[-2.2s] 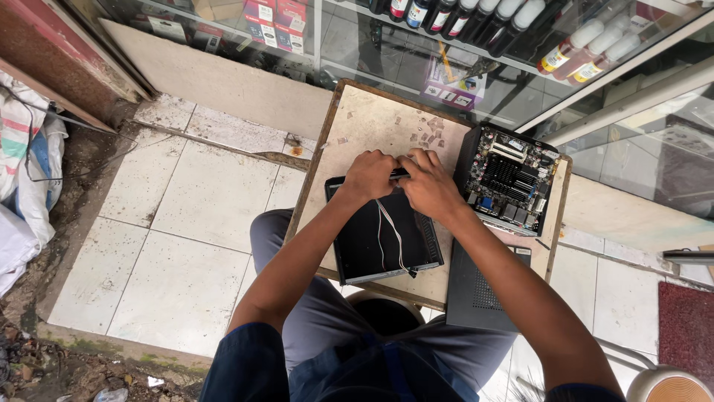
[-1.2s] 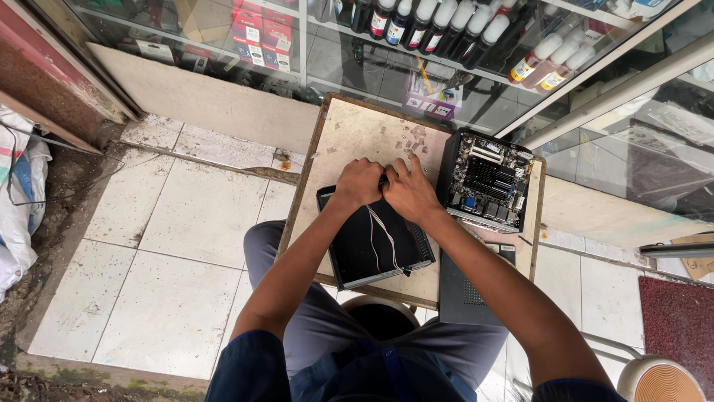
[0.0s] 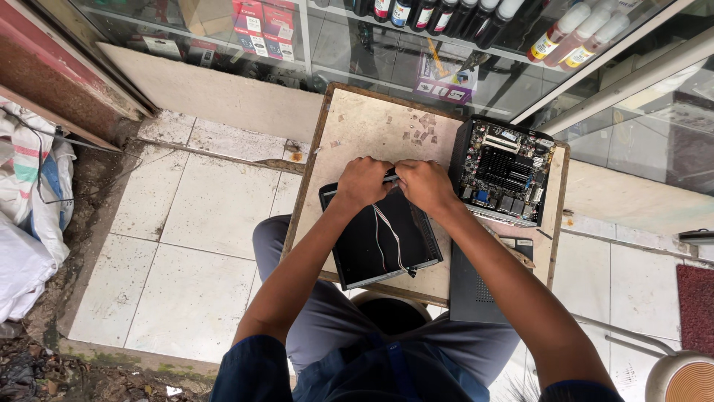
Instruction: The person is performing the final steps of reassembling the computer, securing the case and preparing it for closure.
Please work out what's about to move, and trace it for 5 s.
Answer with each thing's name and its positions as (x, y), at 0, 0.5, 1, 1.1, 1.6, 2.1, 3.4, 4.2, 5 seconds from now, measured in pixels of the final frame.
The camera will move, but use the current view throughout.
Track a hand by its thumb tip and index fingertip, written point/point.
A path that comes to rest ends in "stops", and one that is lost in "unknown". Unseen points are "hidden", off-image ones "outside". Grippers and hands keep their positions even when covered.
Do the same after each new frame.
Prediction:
black computer case cover with wires: (379, 232) (380, 232) (379, 231) (379, 231) (380, 230) (379, 230) (361, 225) stops
left hand: (388, 186)/(388, 170) (389, 185)/(390, 169) (389, 185)/(389, 169) (390, 184)/(390, 168) (389, 186)/(390, 170) (388, 186)/(390, 170) (381, 182)/(383, 165) (375, 182)/(377, 166) (372, 185)/(374, 169)
right hand: (402, 182)/(409, 182) (403, 181)/(413, 183) (402, 182)/(413, 183) (401, 182)/(415, 183) (406, 187)/(402, 165) (403, 181)/(401, 164) (418, 233)/(417, 215) (405, 222)/(414, 204) (387, 185)/(390, 172)

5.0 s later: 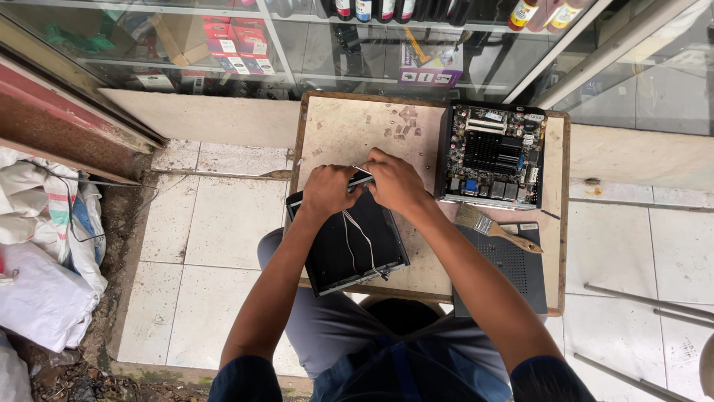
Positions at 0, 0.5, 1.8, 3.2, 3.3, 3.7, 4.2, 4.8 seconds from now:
yellow-handled screwdriver: hidden hidden hidden hidden hidden (389, 196) (398, 197) (384, 227)
left hand: (356, 190)/(356, 172) (356, 190)/(354, 176) (354, 196)/(339, 188) (357, 194)/(354, 176) stops
right hand: (369, 188)/(369, 174) (368, 186)/(367, 171) (368, 188)/(364, 174) (368, 188)/(368, 167) (373, 172)/(380, 160) (403, 189)/(403, 168) (408, 207)/(411, 205) (392, 235)/(392, 221)

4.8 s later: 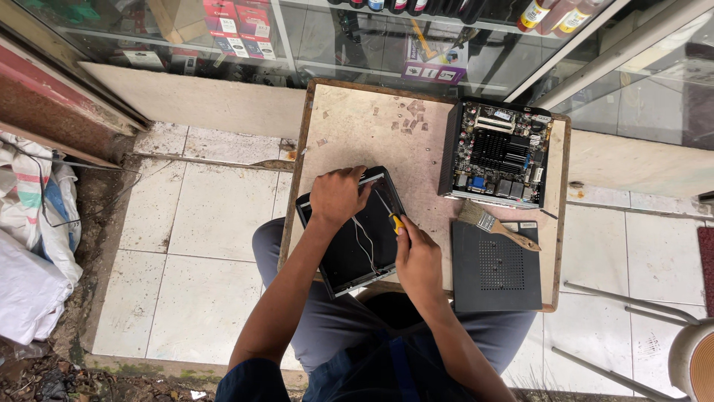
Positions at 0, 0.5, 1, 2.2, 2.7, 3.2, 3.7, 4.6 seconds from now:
black computer case cover with wires: (357, 232) (357, 231) (357, 232) (366, 227) (367, 230) stops
yellow-handled screwdriver: (396, 221) (394, 216) (396, 216) (396, 201) (394, 216) (396, 211) (375, 242) (375, 242)
right hand: (401, 230)/(401, 216) (401, 228)/(401, 214) (395, 225)/(406, 210) (407, 206)/(409, 203) (402, 217)/(403, 212) (407, 216)/(407, 208) (378, 190)/(382, 182) (374, 179)/(376, 180)

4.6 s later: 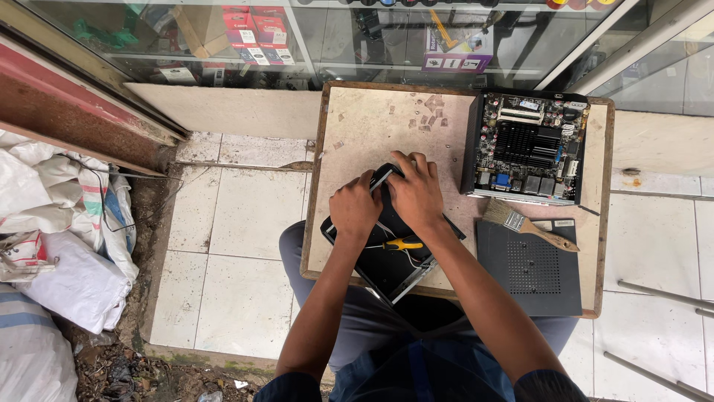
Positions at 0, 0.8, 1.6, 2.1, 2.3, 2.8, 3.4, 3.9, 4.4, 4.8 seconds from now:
yellow-handled screwdriver: (395, 245) (395, 245) (395, 245) (395, 245) (395, 245) (395, 245) (395, 245) (395, 245) (413, 238) (416, 218)
right hand: (390, 181)/(392, 182) (389, 182)/(396, 179) (391, 181)/(378, 166) (388, 183)/(379, 166) (388, 183)/(377, 166) (387, 183)/(379, 170) (387, 183)/(378, 167) (394, 215)/(393, 202) (426, 250)/(422, 235) (419, 232)/(417, 212)

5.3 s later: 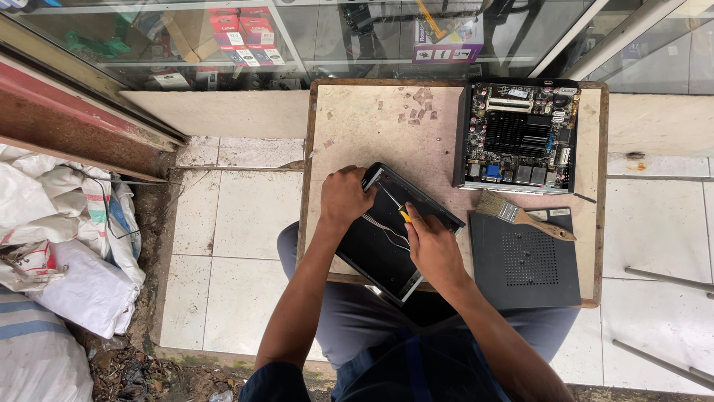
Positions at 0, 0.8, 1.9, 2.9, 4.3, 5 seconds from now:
right hand: (408, 226)/(404, 206) (410, 224)/(406, 206) (420, 218)/(406, 206) (415, 218)/(412, 201) (412, 216)/(413, 204) (417, 205)/(419, 200)

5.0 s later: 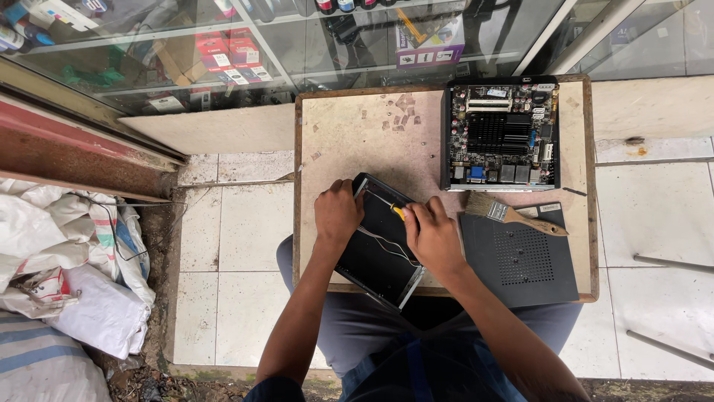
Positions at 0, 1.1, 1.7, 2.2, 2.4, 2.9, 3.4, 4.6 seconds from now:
right hand: (404, 212)/(406, 206) (390, 230)/(398, 210) (397, 226)/(401, 209) (388, 238)/(396, 219) (392, 226)/(399, 213) (399, 222)/(400, 209) (389, 225)/(397, 210) (396, 215)/(400, 225)

